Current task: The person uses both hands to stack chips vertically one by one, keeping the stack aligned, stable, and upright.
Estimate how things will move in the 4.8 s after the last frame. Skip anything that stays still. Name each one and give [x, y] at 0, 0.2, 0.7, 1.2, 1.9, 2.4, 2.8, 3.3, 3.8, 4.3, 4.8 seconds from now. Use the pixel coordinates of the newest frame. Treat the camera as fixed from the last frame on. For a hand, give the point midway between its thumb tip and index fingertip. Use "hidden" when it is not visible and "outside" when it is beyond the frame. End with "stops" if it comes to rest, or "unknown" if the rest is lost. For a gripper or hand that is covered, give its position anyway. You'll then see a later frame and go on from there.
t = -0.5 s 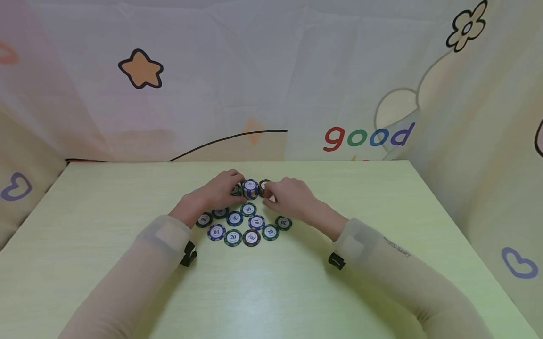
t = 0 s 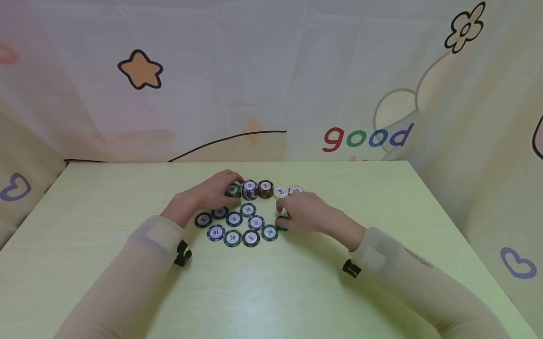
green poker chip: [282, 223] [282, 223] [282, 223] [282, 223] [282, 223] [276, 217] [267, 212] [248, 207] [240, 200] [236, 197] [233, 194]
left hand: [246, 190] [241, 191] [234, 192] stops
right hand: [279, 217] [280, 220] [283, 222] [284, 222] [285, 222] [279, 216] [269, 211] [252, 204] [245, 199] [241, 197] [240, 197]

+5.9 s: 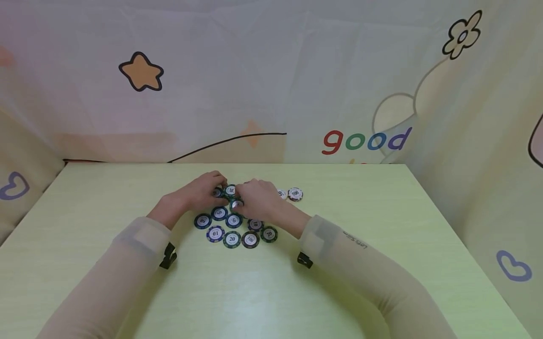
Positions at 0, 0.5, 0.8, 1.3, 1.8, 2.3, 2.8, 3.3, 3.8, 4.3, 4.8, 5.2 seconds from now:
green poker chip: [237, 205] [237, 208] [237, 208] [237, 209] [235, 197] [232, 193] stops
right hand: [240, 203] [245, 211] [245, 210] [244, 210] [242, 197] [238, 194] [239, 194] [239, 192] [241, 191] [255, 200] [265, 220] [269, 233]

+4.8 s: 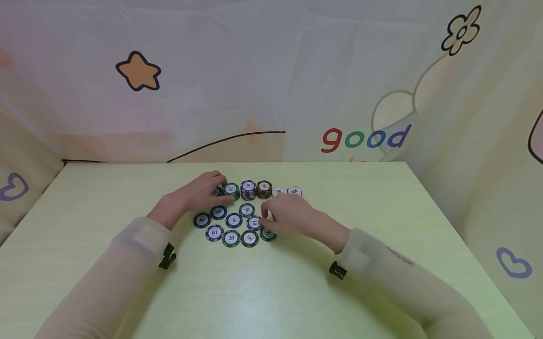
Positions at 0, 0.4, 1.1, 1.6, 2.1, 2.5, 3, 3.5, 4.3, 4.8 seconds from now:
green poker chip: [268, 234] [268, 233] [268, 233] [269, 229] [257, 215] [244, 203] [234, 195] [230, 192] stops
right hand: [264, 219] [268, 232] [270, 231] [271, 226] [260, 213] [248, 202] [241, 196] [238, 193] stops

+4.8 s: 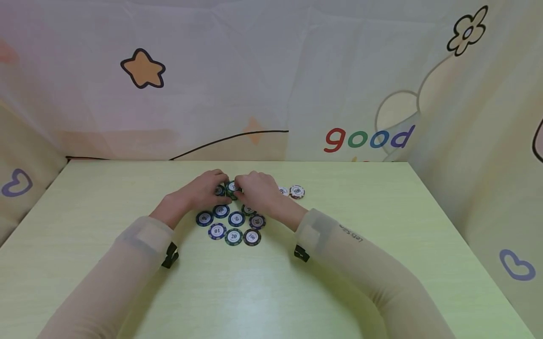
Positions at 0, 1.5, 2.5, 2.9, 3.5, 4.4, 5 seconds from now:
brown poker chip: [252, 236] [252, 236] [253, 237] [253, 237] [253, 238] [262, 203] [264, 192]
left hand: [234, 191] [232, 184] [252, 237] [253, 237] [253, 235] [260, 204] [263, 193]
right hand: [241, 190] [271, 190] stops

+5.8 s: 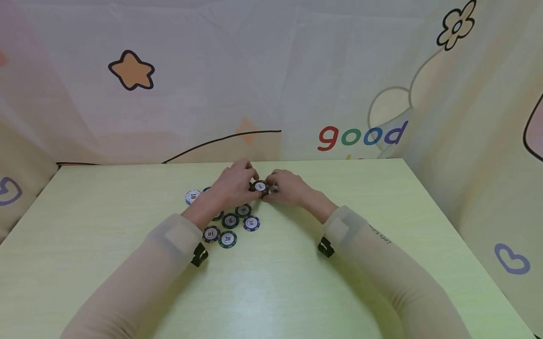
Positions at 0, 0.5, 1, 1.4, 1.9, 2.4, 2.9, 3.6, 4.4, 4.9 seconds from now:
purple poker chip: [251, 223] [251, 223] [251, 223] [251, 223] [253, 224] [250, 226] [249, 227] [248, 228] [242, 208] [241, 193]
left hand: [261, 186] [260, 188] [260, 186] [256, 188] [257, 218] [252, 225] [251, 226] [247, 227] [244, 206] [241, 194]
right hand: [267, 192] [266, 192] [266, 192] [266, 190] [266, 190] [257, 190] stops

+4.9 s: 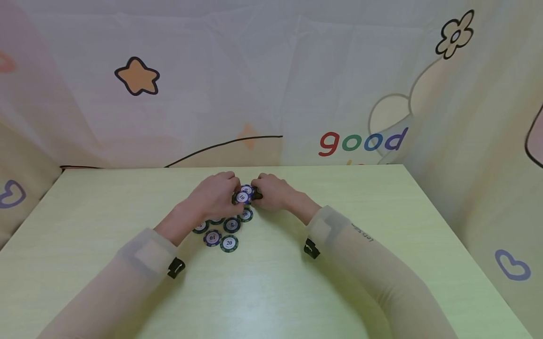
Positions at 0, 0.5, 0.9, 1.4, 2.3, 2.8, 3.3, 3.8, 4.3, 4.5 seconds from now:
left hand: [243, 198] [243, 193] [246, 191] [245, 193] [246, 192] [234, 194] [230, 196] stops
right hand: [255, 196] [255, 196] [255, 195] [255, 195] [255, 195] [255, 193] [255, 188] [254, 188] [248, 214] [248, 214]

